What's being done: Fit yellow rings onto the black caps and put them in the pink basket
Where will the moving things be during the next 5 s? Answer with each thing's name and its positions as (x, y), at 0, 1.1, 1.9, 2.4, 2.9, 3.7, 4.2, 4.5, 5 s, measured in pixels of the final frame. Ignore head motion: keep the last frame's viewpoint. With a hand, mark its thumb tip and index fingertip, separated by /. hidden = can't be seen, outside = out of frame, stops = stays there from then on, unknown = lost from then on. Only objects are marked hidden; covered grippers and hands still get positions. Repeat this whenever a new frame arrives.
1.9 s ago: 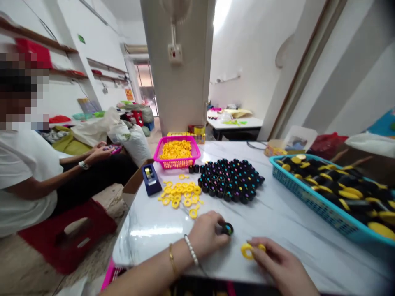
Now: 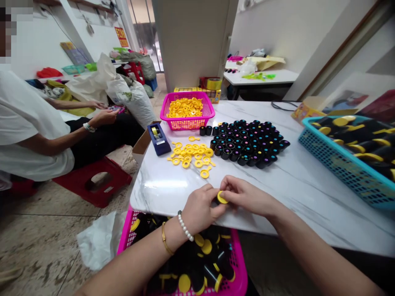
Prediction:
black cap: (219, 200) (184, 241) hidden hidden hidden hidden hidden hidden hidden
yellow ring with tab: (222, 197) (184, 240) hidden hidden hidden hidden hidden hidden hidden
yellow ring with tab: (204, 173) (204, 173) (227, 195) (227, 208) (227, 225) (218, 187) (218, 187) (219, 192) (218, 187)
black cap: hidden hidden hidden hidden (216, 155) (213, 190) (213, 190) (216, 194) (213, 189)
left hand: (226, 206)/(225, 201) (185, 256)/(183, 239) (223, 157)/(217, 149) (219, 155)/(221, 150) (217, 163)/(218, 156) (221, 199)/(217, 192) (220, 198)/(218, 193) (219, 183)/(218, 196) (222, 196)/(220, 187)
right hand: (219, 194)/(223, 194) (197, 254)/(186, 228) (224, 207)/(224, 191) unknown

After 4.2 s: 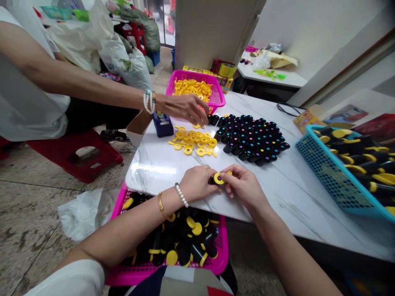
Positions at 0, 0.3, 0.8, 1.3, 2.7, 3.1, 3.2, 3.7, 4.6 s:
left hand: (219, 188)/(217, 183) (221, 174)/(217, 186) (222, 186)/(221, 177) (220, 184)/(220, 182) unknown

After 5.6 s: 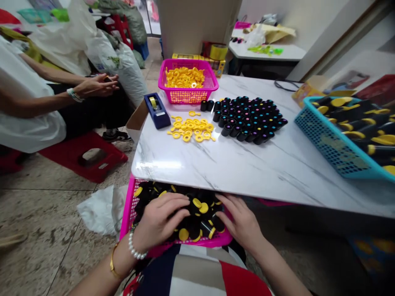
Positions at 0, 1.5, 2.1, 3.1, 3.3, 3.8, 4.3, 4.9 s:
black cap: hidden hidden (226, 124) (212, 156) (211, 158) (213, 162) stops
yellow ring with tab: hidden hidden hidden (226, 149) (236, 149) (222, 178) (214, 160) (216, 160)
left hand: (183, 212)/(189, 203) (163, 169)/(163, 164) (232, 130)/(230, 125) (214, 165)/(214, 155) (212, 165)/(212, 157) (215, 168)/(214, 161) (217, 168)/(213, 165) (215, 167)/(209, 167)

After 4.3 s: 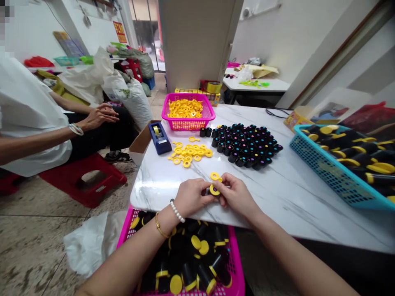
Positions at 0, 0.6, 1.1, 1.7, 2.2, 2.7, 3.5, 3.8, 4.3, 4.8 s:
yellow ring with tab: (215, 176) (215, 176) (215, 176) (215, 176) (215, 176) (215, 176) (215, 176) (215, 176) (215, 178) (232, 183)
left hand: (217, 198)/(213, 195) (215, 197)/(209, 197) (214, 197)/(215, 193) (220, 185)/(218, 193) (220, 199)/(216, 186) (218, 197)/(218, 190) (221, 202)/(219, 194) (217, 194)/(215, 190) (211, 225)/(212, 215) unknown
right hand: (214, 182)/(220, 188) (216, 180)/(221, 188) (215, 180)/(221, 188) (216, 181)/(219, 188) (218, 181)/(220, 190) (220, 186)/(217, 183) (220, 185)/(224, 192) (212, 183)/(216, 183) (220, 178)/(219, 178) (231, 184)/(230, 186)

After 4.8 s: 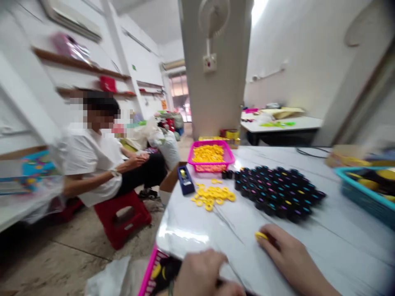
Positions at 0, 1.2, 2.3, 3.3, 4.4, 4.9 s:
yellow ring with tab: (260, 236) (257, 248) (262, 254) (250, 271) hidden hidden
black cap: hidden (250, 246) (261, 258) (250, 283) hidden hidden
yellow ring with tab: hidden hidden hidden hidden (217, 210) (243, 223)
right hand: (260, 238)/(261, 240) (259, 239)/(258, 239) (263, 243)/(263, 254) (265, 262)/(263, 267) (234, 200)/(231, 197) (246, 223)/(240, 217)

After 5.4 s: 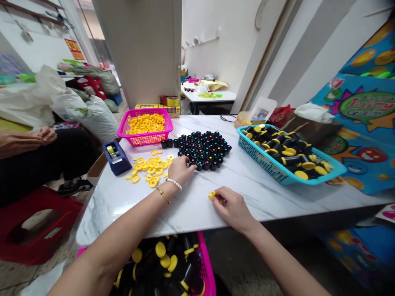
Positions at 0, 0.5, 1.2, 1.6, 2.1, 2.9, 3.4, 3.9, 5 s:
yellow ring with tab: (212, 195) (205, 192) (193, 186) (192, 186) (194, 187) (192, 187) stops
black cap: (188, 164) (192, 186) (190, 189) (189, 188) (192, 191) (190, 190) stops
left hand: (195, 165)/(190, 161) (194, 191)/(191, 183) (195, 191)/(196, 189) (195, 192)/(196, 188) (196, 183)/(194, 188) (196, 192)/(192, 190) (196, 193)/(190, 189) stops
right hand: (216, 198)/(213, 200) (205, 190)/(205, 192) (190, 178)/(194, 182) (190, 180)/(194, 183) (191, 180)/(195, 180) (188, 186)/(191, 183) (187, 187)/(190, 186) (188, 184)/(192, 189) (191, 172)/(194, 175)

